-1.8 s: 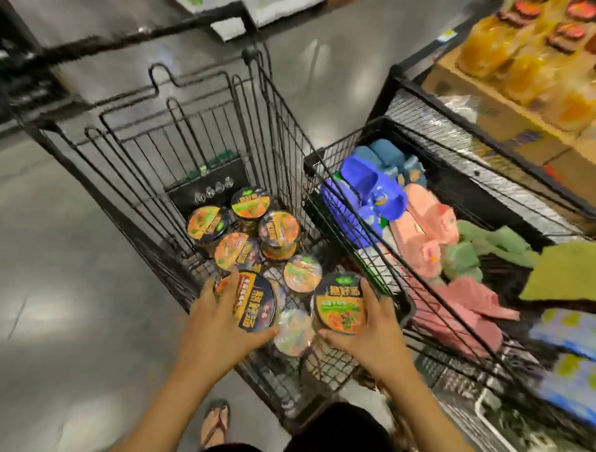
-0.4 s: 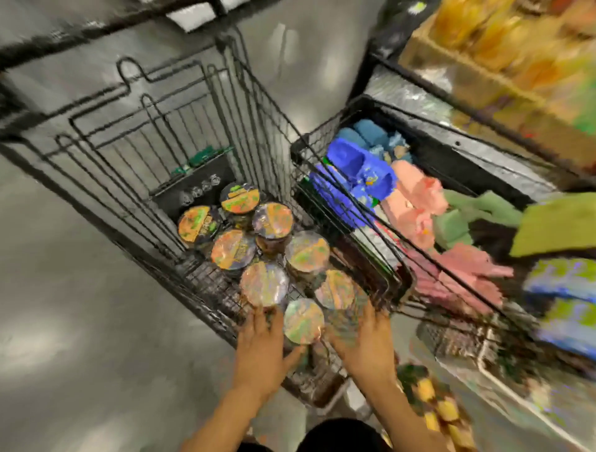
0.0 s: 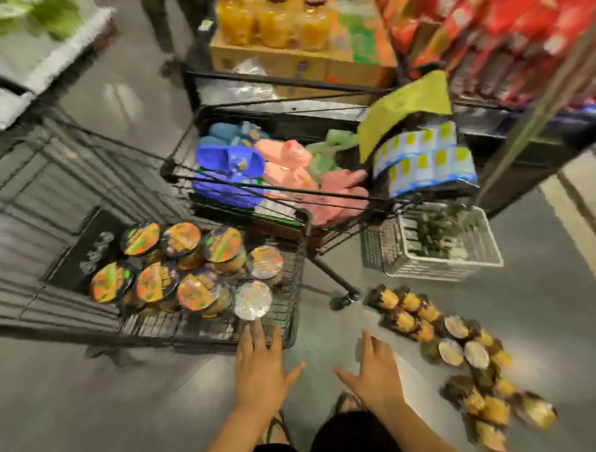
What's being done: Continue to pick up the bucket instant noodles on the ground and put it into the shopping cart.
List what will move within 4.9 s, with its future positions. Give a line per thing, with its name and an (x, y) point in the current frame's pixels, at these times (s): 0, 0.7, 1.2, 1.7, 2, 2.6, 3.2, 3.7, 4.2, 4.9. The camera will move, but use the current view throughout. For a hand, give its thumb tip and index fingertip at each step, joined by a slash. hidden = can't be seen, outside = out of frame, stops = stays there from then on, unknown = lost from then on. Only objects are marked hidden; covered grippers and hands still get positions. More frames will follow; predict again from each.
yellow instant noodle cup with black lid: hidden (391, 417) (391, 417) (391, 417) (391, 417) (396, 425) (391, 429) (397, 401) (387, 410) outside
yellow instant noodle cup with black lid: hidden outside outside outside outside outside outside (427, 434) (419, 438) outside
left hand: (305, 358)/(277, 318) outside/(485, 420) outside outside/(408, 413) (395, 435)/(382, 399) (397, 436)/(404, 410) (393, 450)/(397, 414) (401, 420)/(400, 388) (394, 430)/(389, 397) outside/(434, 436)
right hand: (330, 361)/(367, 326) outside outside outside outside outside/(426, 442) outside (412, 440)/(444, 431) (406, 446)/(432, 434) outside

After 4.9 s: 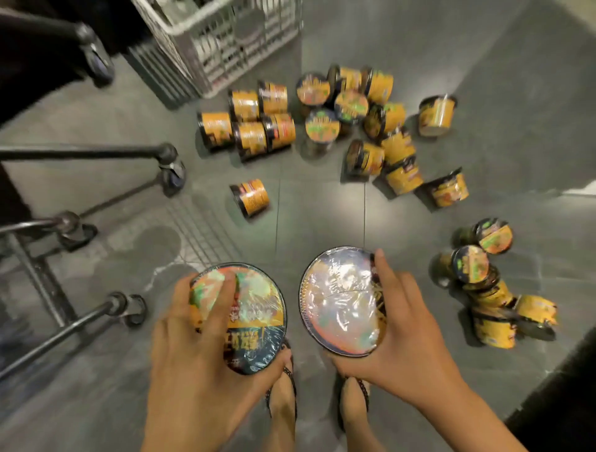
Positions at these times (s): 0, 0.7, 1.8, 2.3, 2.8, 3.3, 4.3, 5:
yellow instant noodle cup with black lid: (238, 317) hidden hidden hidden outside outside stops
yellow instant noodle cup with black lid: (343, 301) hidden hidden hidden outside outside stops

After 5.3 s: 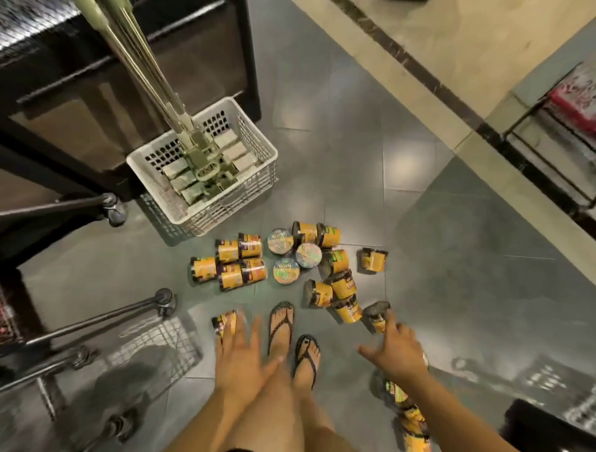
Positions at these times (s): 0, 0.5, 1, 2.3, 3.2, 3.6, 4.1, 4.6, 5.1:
yellow instant noodle cup with green label: (286, 271) (286, 271) (286, 271) (200, 301) hidden hidden hidden hidden outside
yellow instant noodle cup with green label: (308, 255) (308, 255) (308, 255) (286, 235) outside outside outside outside outside
left hand: (284, 354)/(256, 325) (283, 290)/(265, 288) (297, 284)/(280, 258) (252, 311)/(167, 274) unknown
right hand: (354, 342)/(391, 308) (318, 279)/(338, 257) (300, 270)/(309, 239) (282, 278)/(282, 197) outside outside outside outside outside

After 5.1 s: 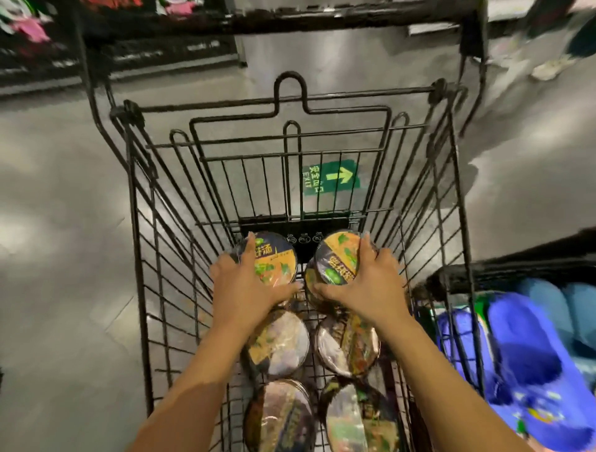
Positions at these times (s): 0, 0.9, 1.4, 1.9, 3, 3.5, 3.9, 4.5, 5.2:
left hand: (301, 282)/(247, 233) (280, 323)/(247, 267) outside outside unknown
right hand: (316, 284)/(369, 230) (302, 349)/(387, 298) outside outside unknown

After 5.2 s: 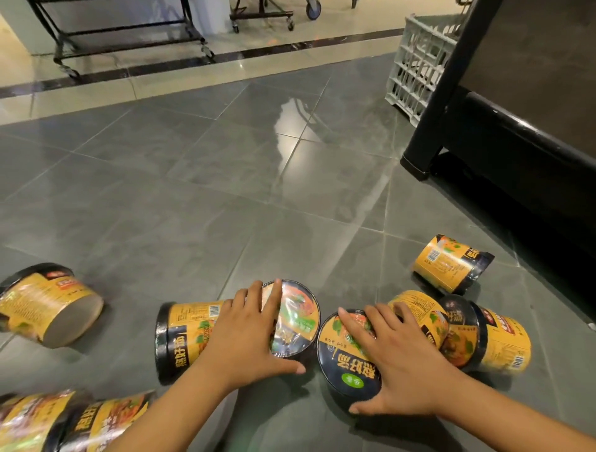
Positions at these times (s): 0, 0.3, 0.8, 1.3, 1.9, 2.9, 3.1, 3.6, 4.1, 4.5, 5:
yellow instant noodle cup with green label: (288, 318) (273, 304) (264, 409) hidden hidden hidden hidden hidden hidden hidden hidden
yellow instant noodle cup with green label: (351, 354) (346, 323) (370, 409) hidden hidden hidden hidden hidden hidden hidden hidden
left hand: (309, 362)/(278, 279) (295, 350)/(264, 268) outside/(245, 356) unknown
right hand: (342, 403)/(351, 314) (337, 373)/(345, 274) outside/(376, 350) unknown

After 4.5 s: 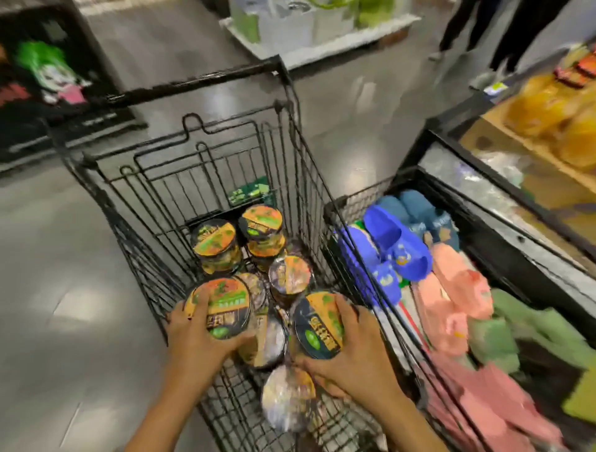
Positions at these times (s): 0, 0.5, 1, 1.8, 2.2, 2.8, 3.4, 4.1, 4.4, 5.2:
yellow instant noodle cup with green label: (221, 308) (236, 285) (236, 280) (234, 290) (234, 290) hidden hidden hidden hidden hidden
yellow instant noodle cup with green label: (319, 324) (290, 262) (288, 263) (290, 275) (290, 275) hidden hidden hidden hidden hidden
left hand: (256, 330)/(207, 284) (262, 291)/(222, 268) (261, 287)/(223, 262) outside outside outside outside outside outside outside
right hand: (296, 361)/(335, 293) (275, 283)/(301, 244) (274, 290)/(299, 239) outside outside unknown

